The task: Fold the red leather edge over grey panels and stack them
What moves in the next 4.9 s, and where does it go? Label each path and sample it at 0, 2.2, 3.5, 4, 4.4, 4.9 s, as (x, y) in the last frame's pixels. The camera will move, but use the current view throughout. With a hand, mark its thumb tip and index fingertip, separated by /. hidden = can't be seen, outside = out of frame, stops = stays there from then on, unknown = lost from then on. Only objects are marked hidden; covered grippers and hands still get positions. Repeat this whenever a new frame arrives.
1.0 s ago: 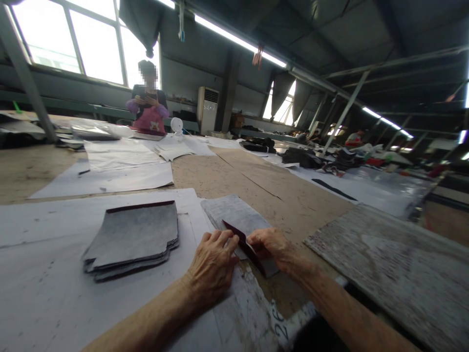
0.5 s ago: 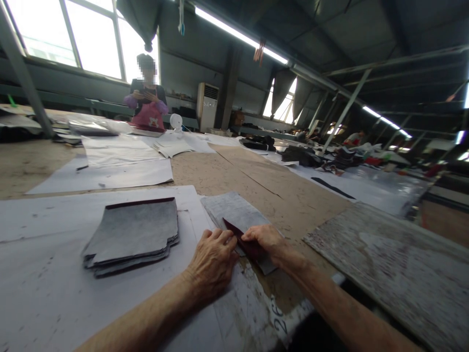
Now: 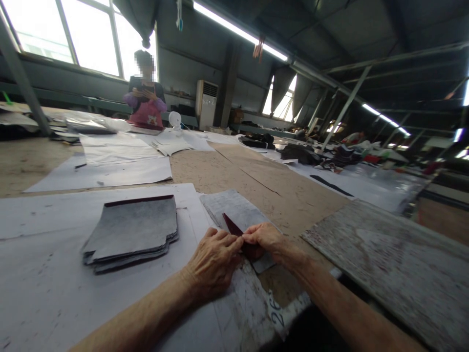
grey panel with red leather backing: (240, 225) hidden outside outside outside outside
left hand: (240, 258)/(246, 251) (235, 255)/(240, 253) (112, 312)/(133, 282) (133, 300)/(149, 287) (132, 295)/(154, 285) (125, 302)/(150, 290)

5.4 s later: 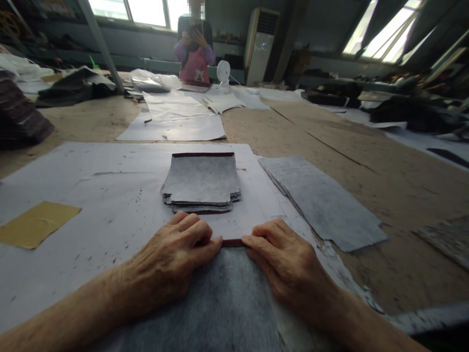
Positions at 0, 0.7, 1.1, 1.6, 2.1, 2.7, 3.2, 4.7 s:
grey panel with red leather backing: (217, 308) (217, 307) (217, 308) (195, 313) (187, 314) (173, 306) (170, 305) (162, 300)
left hand: (200, 247)/(226, 245) (207, 249)/(227, 245) (209, 252)/(226, 246) (191, 243)/(220, 235) (172, 250)/(197, 245) (156, 247)/(181, 248) (152, 254)/(175, 247) (120, 298)/(149, 276)
right hand: (258, 247)/(242, 242) (267, 253)/(243, 241) (267, 235)/(248, 230) (237, 256)/(221, 251) (237, 256)/(212, 244) (204, 256)/(191, 252) (196, 257)/(184, 252) (187, 252)/(155, 240)

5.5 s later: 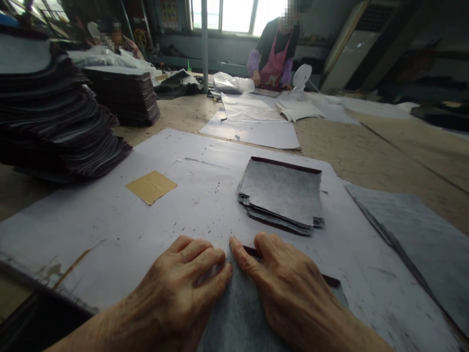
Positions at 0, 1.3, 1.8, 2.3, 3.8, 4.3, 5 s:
grey panel with red leather backing: (248, 313) hidden hidden (315, 311) (311, 196) (298, 191) (310, 199)

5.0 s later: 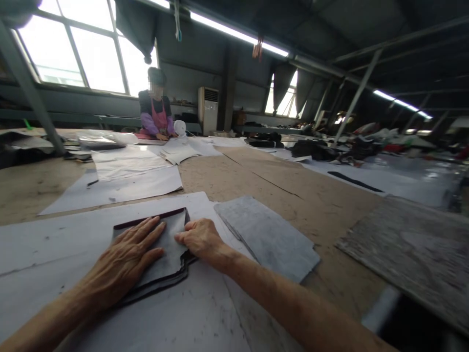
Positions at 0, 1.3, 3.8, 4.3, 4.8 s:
grey panel with red leather backing: (270, 236) (270, 236) hidden hidden outside
left hand: (158, 248)/(164, 223) (248, 290)/(255, 270) unknown
right hand: (173, 231)/(184, 241) (278, 265)/(276, 267) unknown

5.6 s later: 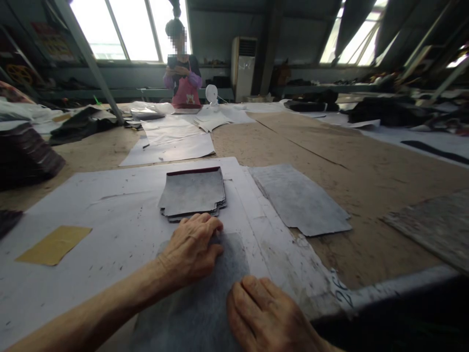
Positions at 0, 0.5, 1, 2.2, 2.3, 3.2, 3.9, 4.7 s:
grey panel with red leather backing: (198, 298) (208, 290) (210, 287) (212, 286) (212, 287) (204, 291) (189, 290) (184, 290)
left hand: (215, 245)/(222, 234) (217, 239)/(233, 240) (213, 243)/(238, 239) (220, 246)/(240, 239) (215, 243)/(236, 234) (198, 244)/(216, 240) (173, 240)/(194, 241) (172, 243)/(190, 245)
right hand: (243, 306)/(228, 303) (263, 259)/(242, 247) (261, 258)/(240, 245) (258, 252)/(240, 244) (258, 253)/(240, 245) (262, 238)/(246, 239) (229, 250)/(211, 243) (224, 249)/(208, 241)

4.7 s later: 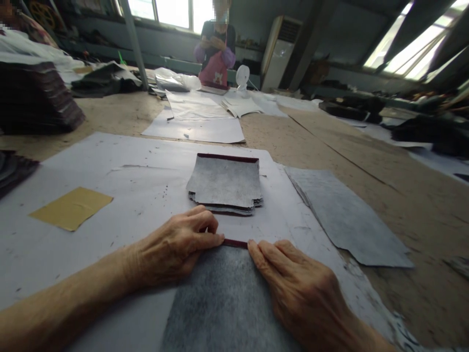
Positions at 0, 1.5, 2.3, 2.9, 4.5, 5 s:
grey panel with red leather backing: (224, 303) (210, 288) (209, 287) (207, 286) (186, 275) (208, 279)
left hand: (207, 239)/(228, 246) (189, 240)/(205, 251) (180, 279)/(203, 262) (184, 275)/(200, 258) (185, 251)/(190, 256) (176, 251)/(177, 259)
right hand: (275, 264)/(248, 246) (229, 252)/(215, 247) (219, 245)/(198, 234) (219, 248)/(197, 234) unknown

